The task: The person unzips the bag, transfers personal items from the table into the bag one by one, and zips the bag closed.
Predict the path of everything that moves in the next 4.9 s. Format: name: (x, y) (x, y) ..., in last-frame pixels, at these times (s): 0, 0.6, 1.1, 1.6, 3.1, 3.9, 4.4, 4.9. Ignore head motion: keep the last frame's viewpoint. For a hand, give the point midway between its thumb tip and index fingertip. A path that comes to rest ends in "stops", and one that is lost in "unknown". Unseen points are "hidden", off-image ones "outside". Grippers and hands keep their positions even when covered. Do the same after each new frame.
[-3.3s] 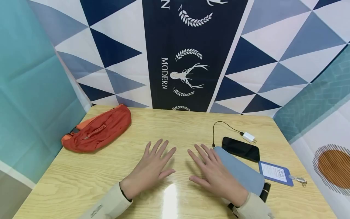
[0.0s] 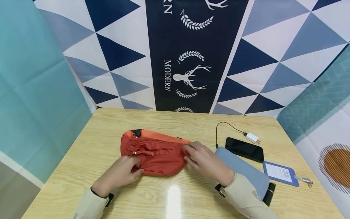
red-orange waist bag: (156, 154) (161, 159) (164, 162) (168, 167) (174, 177) (174, 185) (172, 185) (172, 183)
left hand: (145, 171) (149, 175) (156, 170) (161, 161) (173, 160) (185, 173) (184, 147) (186, 143)
right hand: (188, 153) (186, 158) (190, 174) (190, 181) (189, 167) (192, 156) (190, 154) (189, 152)

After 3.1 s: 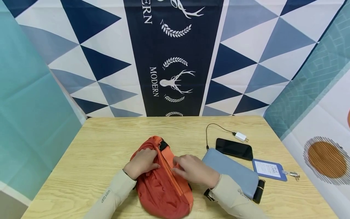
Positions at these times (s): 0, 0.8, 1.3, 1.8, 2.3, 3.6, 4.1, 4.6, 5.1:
red-orange waist bag: (162, 179) (163, 188) (161, 189) (160, 187) (159, 186) (163, 183) (162, 176) (160, 174) (156, 171)
left hand: (164, 164) (175, 176) (173, 150) (175, 145) (171, 142) (166, 137) (155, 134) (152, 132) (148, 131)
right hand: (178, 169) (182, 159) (179, 156) (177, 154) (177, 155) (176, 154) (176, 157) (176, 158) (176, 164)

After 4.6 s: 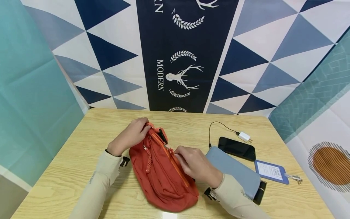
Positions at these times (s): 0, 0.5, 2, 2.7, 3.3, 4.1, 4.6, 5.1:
red-orange waist bag: (163, 170) (158, 167) (141, 172) (142, 174) (162, 162) (168, 147) (170, 150) (171, 153)
left hand: (156, 128) (152, 126) (148, 127) (158, 162) (168, 161) (173, 146) (171, 139) (170, 133)
right hand: (180, 156) (180, 161) (170, 202) (172, 203) (177, 177) (176, 161) (175, 166) (175, 169)

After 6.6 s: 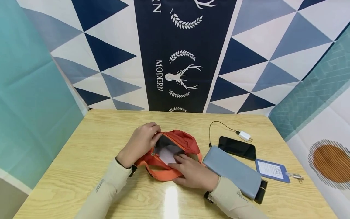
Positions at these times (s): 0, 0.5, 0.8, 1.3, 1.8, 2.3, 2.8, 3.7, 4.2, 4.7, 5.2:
light blue long wallet: (232, 171) (232, 171) (232, 171) (232, 171) (234, 171) (234, 171) (237, 163) (229, 147) (218, 152) (209, 164) (201, 174)
left hand: (166, 135) (165, 144) (167, 146) (168, 149) (168, 149) (169, 149) (170, 148) (171, 145) (172, 145) (172, 144) (175, 146)
right hand: (177, 172) (179, 169) (198, 154) (222, 153) (234, 160) (234, 161) (242, 154) (239, 138) (228, 142) (217, 150) (207, 158)

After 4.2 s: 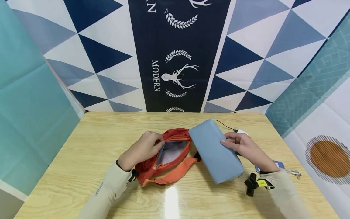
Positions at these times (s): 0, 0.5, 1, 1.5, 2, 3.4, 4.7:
red-orange waist bag: (167, 155) (166, 155) (167, 159) (167, 161) (165, 163) (174, 165) (173, 169)
light blue long wallet: (216, 151) (207, 163) (200, 173) (197, 173) (188, 164) (192, 162) (192, 166)
left hand: (170, 145) (170, 144) (173, 146) (174, 149) (171, 152) (181, 158) (187, 165)
right hand: (226, 141) (215, 149) (206, 157) (203, 155) (201, 156) stops

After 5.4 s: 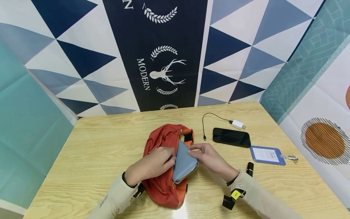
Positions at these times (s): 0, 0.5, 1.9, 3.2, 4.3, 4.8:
red-orange waist bag: (166, 165) (166, 165) (155, 161) (160, 158) (165, 154) (166, 153)
light blue long wallet: (182, 161) (182, 161) (170, 159) (171, 159) (172, 157) (173, 155)
left hand: (178, 160) (178, 158) (164, 185) (164, 187) (164, 181) (169, 195)
right hand: (194, 150) (195, 148) (184, 156) (181, 159) stops

